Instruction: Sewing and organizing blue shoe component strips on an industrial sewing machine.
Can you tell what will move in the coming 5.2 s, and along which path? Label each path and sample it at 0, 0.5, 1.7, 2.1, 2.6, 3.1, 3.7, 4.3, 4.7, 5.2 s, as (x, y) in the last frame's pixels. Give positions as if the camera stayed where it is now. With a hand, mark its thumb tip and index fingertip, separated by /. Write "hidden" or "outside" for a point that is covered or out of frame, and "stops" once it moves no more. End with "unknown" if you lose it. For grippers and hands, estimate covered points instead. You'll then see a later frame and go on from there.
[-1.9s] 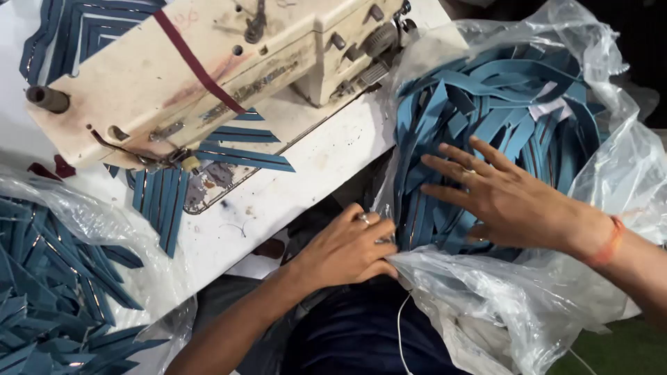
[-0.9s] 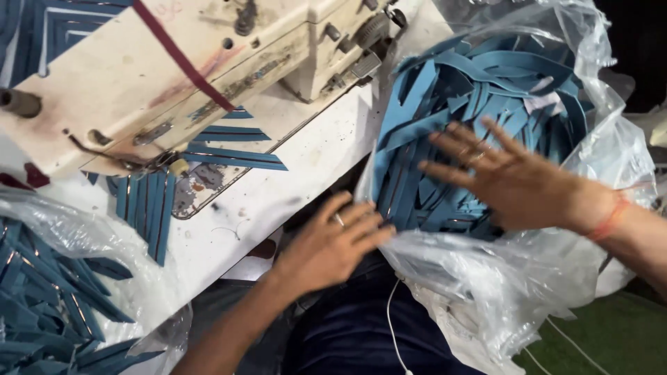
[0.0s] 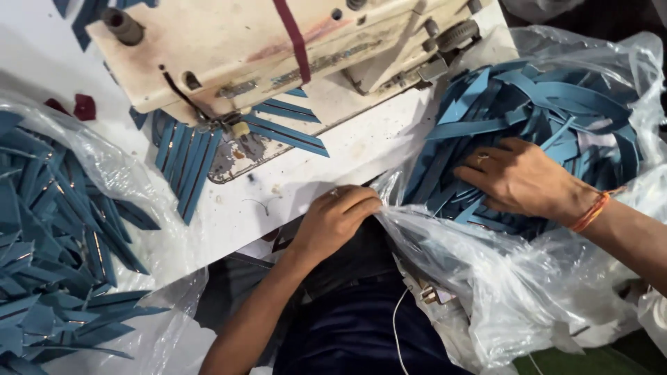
clear plastic bag of blue strips: (521, 255) (508, 247) (408, 249) stops
bunch of blue strips: (485, 177) (465, 147) (452, 143) (459, 132) (309, 214) stops
large clear plastic bag of blue strips: (99, 161) (99, 161) (99, 161) (99, 161) (99, 161) (99, 161) (99, 161) (99, 161) outside outside
heap of blue striped strips: (57, 240) (57, 240) (57, 240) (57, 240) (57, 240) (57, 240) (57, 240) (57, 240) (57, 240) (5, 307)
blue strip with metallic line: hidden hidden (353, 172) (342, 171) (335, 174) (299, 228) (199, 212) (224, 208) outside outside
left hand: (367, 214)/(376, 206) (354, 213)/(364, 205) (328, 185)/(324, 176) (321, 189)/(318, 180) (307, 195)/(309, 183) (285, 246)/(287, 228) (111, 294)/(86, 286) outside outside outside
right hand: (482, 196)/(451, 164) (456, 155)/(430, 119) (442, 172)/(443, 156) (472, 77)/(488, 57) (566, 141)/(566, 90) outside (257, 192)/(225, 166) (275, 184)/(255, 167) outside (39, 333)/outside

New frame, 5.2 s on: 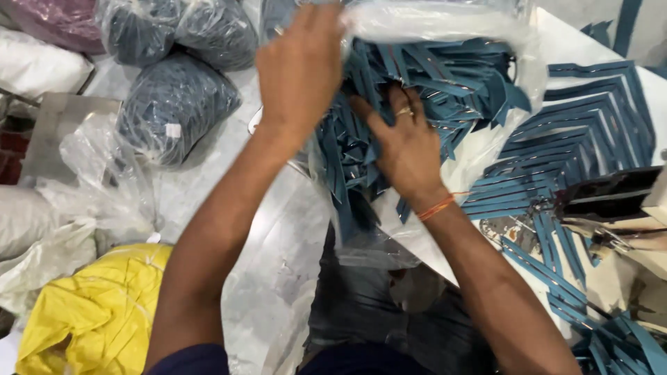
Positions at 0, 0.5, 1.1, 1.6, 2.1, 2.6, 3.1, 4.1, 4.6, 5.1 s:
large clear plastic bag of blue strips: (396, 21) (435, 59) (329, 46) stops
heap of blue striped strips: (406, 109) (407, 151) (391, 121) stops
blue strip with metallic line: (537, 269) (537, 269) (567, 249) (592, 231) (578, 220) (569, 218) (568, 213) (564, 213) (557, 238) hidden
blue strip with metallic line: hidden hidden (445, 194) (473, 194) (476, 195) (477, 194) (480, 193) (488, 182) (490, 198) hidden
blue strip with metallic line: hidden hidden hidden hidden hidden hidden hidden hidden (450, 191) (474, 208)
blue strip with metallic line: hidden hidden hidden hidden hidden hidden hidden hidden (642, 351) (582, 236)
left hand: (333, 38)/outside (363, 84)/(377, 36) (431, 195)/(444, 185) (501, 224)/(517, 201) (506, 219)/(521, 198) (505, 214)/(521, 197) (498, 209)/(518, 194) (506, 199)/(531, 180) (434, 202)/(438, 184) (512, 225)/(522, 209)
right hand: (386, 135)/(357, 100) (442, 199)/(427, 185) (546, 271)/(555, 251) (552, 254)/(551, 232) (537, 242)/(545, 222) (544, 239)/(543, 216) (545, 236)/(542, 211) (545, 224)/(551, 208) (629, 362)/(654, 359) (559, 246)/(559, 220)

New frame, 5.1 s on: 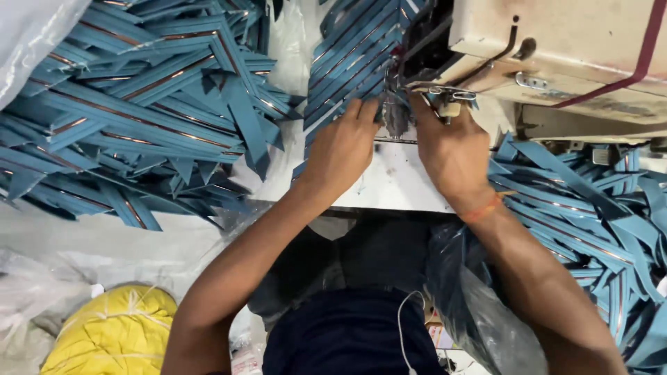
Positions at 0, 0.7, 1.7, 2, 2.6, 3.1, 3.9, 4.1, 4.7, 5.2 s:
blue strip with metallic line: (333, 135) (338, 119) (335, 102) (333, 87) (347, 98) hidden hidden hidden hidden hidden
blue strip with metallic line: (432, 109) (411, 103) (415, 98) (418, 96) (431, 123) hidden hidden hidden hidden hidden
blue strip with metallic line: hidden hidden hidden hidden (255, 103) (338, 111) (330, 121) (329, 121) (327, 107) (324, 97)
blue strip with metallic line: hidden hidden hidden hidden (503, 139) (413, 123) (406, 110) (407, 109) (403, 99) (402, 101)
left hand: (375, 131)/(376, 108) (375, 123)/(367, 93) (359, 106)/(366, 70) (360, 105)/(364, 70) (307, 142)/(317, 135) (362, 116)/(361, 98) (361, 130)/(358, 115) (360, 127)/(357, 115) (362, 115)/(359, 110) (350, 106)/(348, 79)
right hand: (426, 126)/(411, 101) (410, 132)/(395, 102) (401, 114)/(394, 94) (409, 112)/(407, 91) (509, 155)/(512, 135) (404, 132)/(407, 107) (400, 128)/(400, 109) (399, 127)/(397, 107) (398, 113)/(396, 91) (399, 108)/(404, 88)

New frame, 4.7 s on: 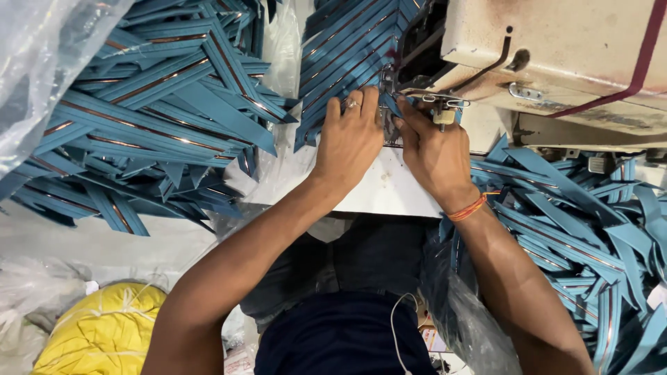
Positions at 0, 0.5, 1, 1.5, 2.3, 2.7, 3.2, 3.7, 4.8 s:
blue strip with metallic line: (328, 117) (325, 107) (376, 120) hidden hidden hidden hidden hidden hidden
blue strip with metallic line: (406, 108) (405, 111) (456, 142) hidden hidden hidden hidden hidden hidden
blue strip with metallic line: hidden hidden (240, 105) (310, 139) (335, 139) (332, 137) (330, 128) (334, 114) hidden
blue strip with metallic line: hidden hidden (533, 175) (415, 132) (413, 121) (413, 120) (413, 110) (419, 104) hidden
left hand: (364, 125)/(361, 119) (352, 117)/(351, 89) (272, 150)/(273, 137) (363, 130)/(365, 116) (365, 134)/(361, 124) (365, 126)/(369, 104) (366, 116)/(371, 90) (368, 100)/(370, 76) (362, 133)/(370, 109)
right hand: (401, 125)/(400, 102) (403, 121)/(408, 100) (532, 182)/(549, 176) (418, 152)/(415, 127) (406, 142)/(404, 120) (406, 141)/(403, 121) (405, 130)/(403, 108) (407, 112)/(408, 95) (406, 139)/(409, 110)

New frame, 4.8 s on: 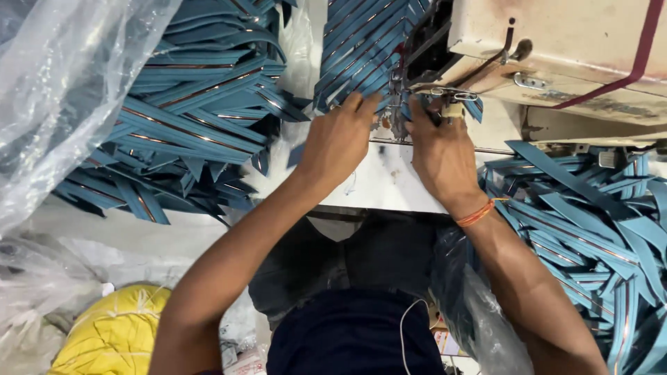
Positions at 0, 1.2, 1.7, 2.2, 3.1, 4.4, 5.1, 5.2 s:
blue strip with metallic line: (328, 130) (337, 106) (359, 89) (328, 124) hidden hidden hidden hidden
blue strip with metallic line: (422, 112) (416, 97) (434, 112) (420, 132) hidden hidden hidden hidden
blue strip with metallic line: hidden hidden hidden (201, 75) (327, 124) (349, 120) stops
blue strip with metallic line: hidden hidden hidden (501, 147) (415, 105) (433, 140) stops
left hand: (369, 122)/(377, 99) (374, 99)/(382, 76) (363, 106)/(374, 77) (230, 109)/(237, 91) (371, 113)/(375, 88) (323, 150)/(322, 129) (211, 197)/(214, 153) (213, 189)/(216, 146)
right hand: (412, 129)/(414, 100) (405, 106)/(406, 91) (449, 130)/(460, 113) (497, 156)/(509, 130) (400, 123)/(403, 102) (490, 145)/(498, 129) (539, 183)/(540, 180) (531, 180)/(537, 181)

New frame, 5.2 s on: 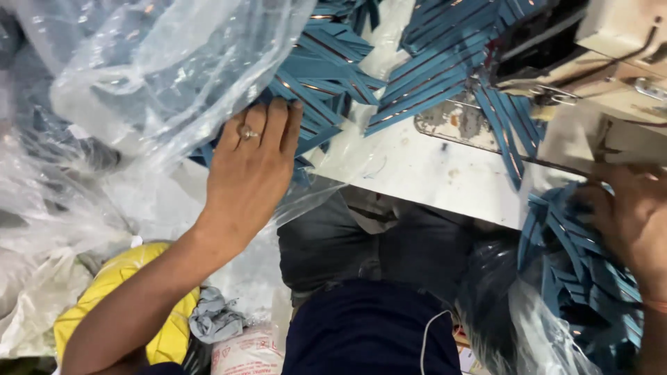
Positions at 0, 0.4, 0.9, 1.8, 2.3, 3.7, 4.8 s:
blue strip with metallic line: (266, 102) (374, 124) (394, 105) (399, 90) (419, 86) hidden hidden
blue strip with metallic line: (589, 193) (477, 120) (479, 113) (481, 92) (494, 124) hidden hidden
blue strip with metallic line: hidden hidden hidden hidden hidden (398, 104) (401, 90)
left hand: (278, 143)/(289, 100) (420, 132)/(423, 109) (427, 105)/(444, 80) (432, 90)/(446, 57) (404, 129)/(403, 101) (430, 108)/(444, 80) (435, 88)/(452, 57)
right hand: (587, 188)/(594, 191) (480, 127)/(480, 112) (468, 125)/(473, 103) (473, 98)/(477, 80) (542, 139)/(565, 124) (464, 116)/(469, 97) (470, 91)/(473, 81)

